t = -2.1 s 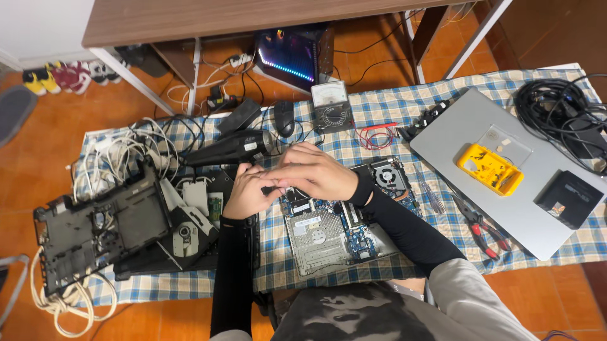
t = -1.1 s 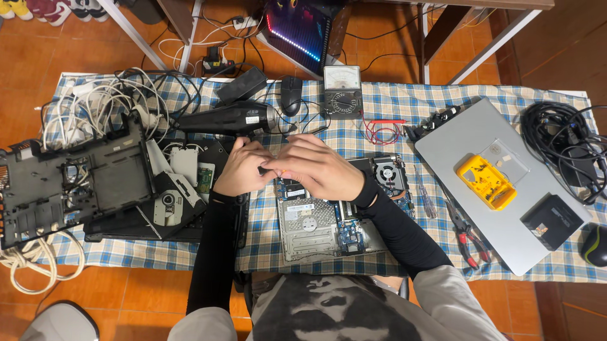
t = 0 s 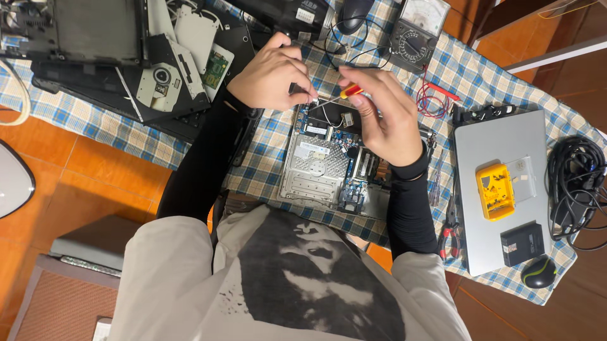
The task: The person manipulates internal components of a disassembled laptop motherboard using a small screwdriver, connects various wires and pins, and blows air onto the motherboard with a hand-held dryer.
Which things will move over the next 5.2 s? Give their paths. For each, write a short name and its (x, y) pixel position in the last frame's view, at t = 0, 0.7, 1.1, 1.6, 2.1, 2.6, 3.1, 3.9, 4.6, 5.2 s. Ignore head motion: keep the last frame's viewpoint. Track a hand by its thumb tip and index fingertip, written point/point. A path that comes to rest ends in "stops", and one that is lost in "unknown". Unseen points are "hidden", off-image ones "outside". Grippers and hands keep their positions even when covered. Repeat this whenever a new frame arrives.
yellow and red screwdriver: (345, 94) (365, 88) (361, 85) (350, 84) (346, 85) (348, 93) (347, 94) (347, 93) (362, 93) (360, 93)
left hand: (310, 104)/(310, 98) (314, 102)/(313, 98) (316, 104)/(314, 99) (313, 108)/(312, 99) (312, 109)/(313, 98) (313, 112)/(313, 101) (310, 110)/(320, 94) (313, 137)/(322, 96) stops
right hand: (350, 92)/(345, 69) (369, 90)/(368, 59) (359, 91)/(365, 55) (351, 84)/(363, 59) (346, 82)/(355, 59) (340, 100)/(346, 74) (340, 91)/(345, 78) (364, 87)/(355, 89) (369, 106)/(382, 88) (370, 98)/(384, 86)

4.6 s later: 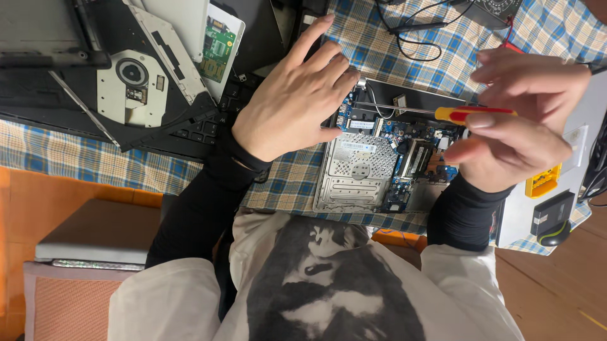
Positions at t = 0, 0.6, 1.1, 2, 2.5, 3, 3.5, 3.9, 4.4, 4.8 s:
yellow and red screwdriver: (441, 114) (437, 112) (440, 110) (436, 109) (475, 94) (452, 80) (449, 83) (446, 82) (454, 79) (502, 80)
right hand: (454, 142)/(476, 110) (456, 128)/(478, 102) (455, 125)/(480, 98) (439, 128)/(474, 97) (491, 91)/(528, 57) (457, 72)/(479, 37) (454, 74)/(480, 44) (449, 72)/(476, 40) (459, 67)/(489, 34) (511, 70)/(561, 28)

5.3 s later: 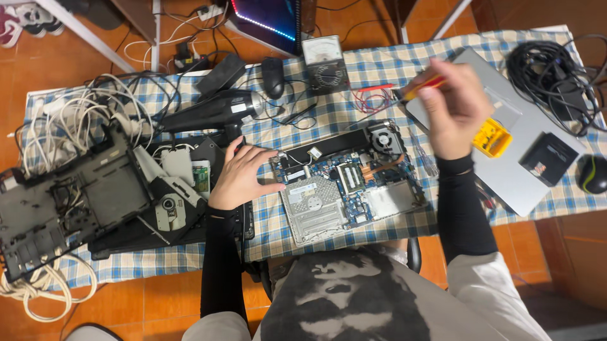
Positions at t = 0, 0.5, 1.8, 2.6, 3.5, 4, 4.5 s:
yellow and red screwdriver: (406, 97) (606, 124) (583, 136) (428, 175) stops
left hand: (285, 190)/(275, 153) (302, 217)/(289, 189) (302, 224)/(287, 205) (324, 230)/(300, 203) (315, 212)/(291, 191) (314, 211)/(291, 191) (316, 212)/(296, 192)
right hand: (421, 89)/(430, 65) (601, 120)/outside outside (426, 188)/(425, 183) (424, 194)/(422, 186) (412, 196)/(410, 186) (408, 192)/(405, 182)

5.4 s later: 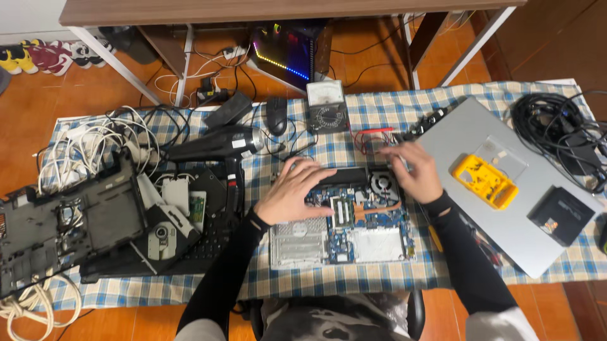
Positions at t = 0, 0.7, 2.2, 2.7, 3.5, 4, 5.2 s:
left hand: (332, 216)/(333, 171) (329, 218)/(332, 178) (326, 207)/(333, 170) (323, 204)/(313, 161) (303, 254)/(280, 230) (307, 256)/(281, 232) (248, 186)/(224, 189)
right hand: (394, 157)/(384, 150) (381, 170)/(371, 162) (381, 169)/(370, 160) (386, 159)/(375, 151) (422, 222)/(422, 208) (409, 237)/(409, 224) (404, 244)/(401, 230)

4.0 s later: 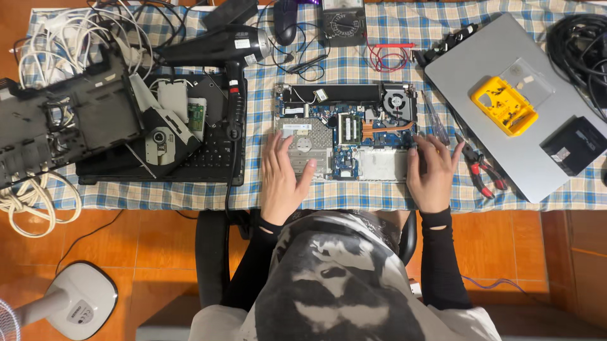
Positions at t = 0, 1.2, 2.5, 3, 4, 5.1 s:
black hair dryer: (220, 48) (220, 48) (494, 163) (480, 177) (463, 142) (450, 133)
left hand: (312, 162)/(287, 139) (254, 101)/(229, 101) (303, 152)/(294, 136) (301, 146)/(284, 127) (301, 146)/(284, 127) (295, 136)/(283, 119)
right hand: (414, 152)/(414, 140) (408, 158)/(407, 144) (467, 188)/(454, 179) (460, 212)/(442, 199) (437, 178)/(426, 168) (429, 156)/(419, 150)

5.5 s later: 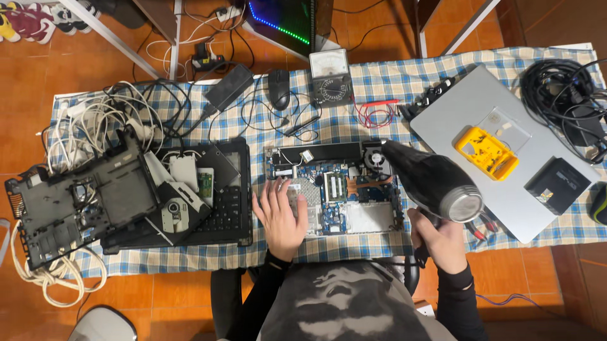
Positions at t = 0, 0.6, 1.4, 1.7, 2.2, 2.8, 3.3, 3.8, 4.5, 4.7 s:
black hair dryer: (434, 182) (423, 183) (408, 199) (432, 182) (431, 160) (388, 198) (358, 192) (360, 189) (362, 182) (358, 178)
left hand: (301, 197)/(288, 182) (299, 197)/(278, 181) (288, 198)/(271, 182) (289, 198)/(273, 182) (290, 198)/(274, 183) (289, 202)/(272, 185) stops
right hand: (418, 216)/(417, 215) (415, 217)/(415, 221) (413, 242)/(407, 227) (422, 223)/(415, 218) (421, 199)/(413, 186) (395, 233)/(388, 219) (367, 231)/(361, 225) (370, 229)/(362, 220) (366, 224)/(363, 223) (361, 219)/(360, 219)

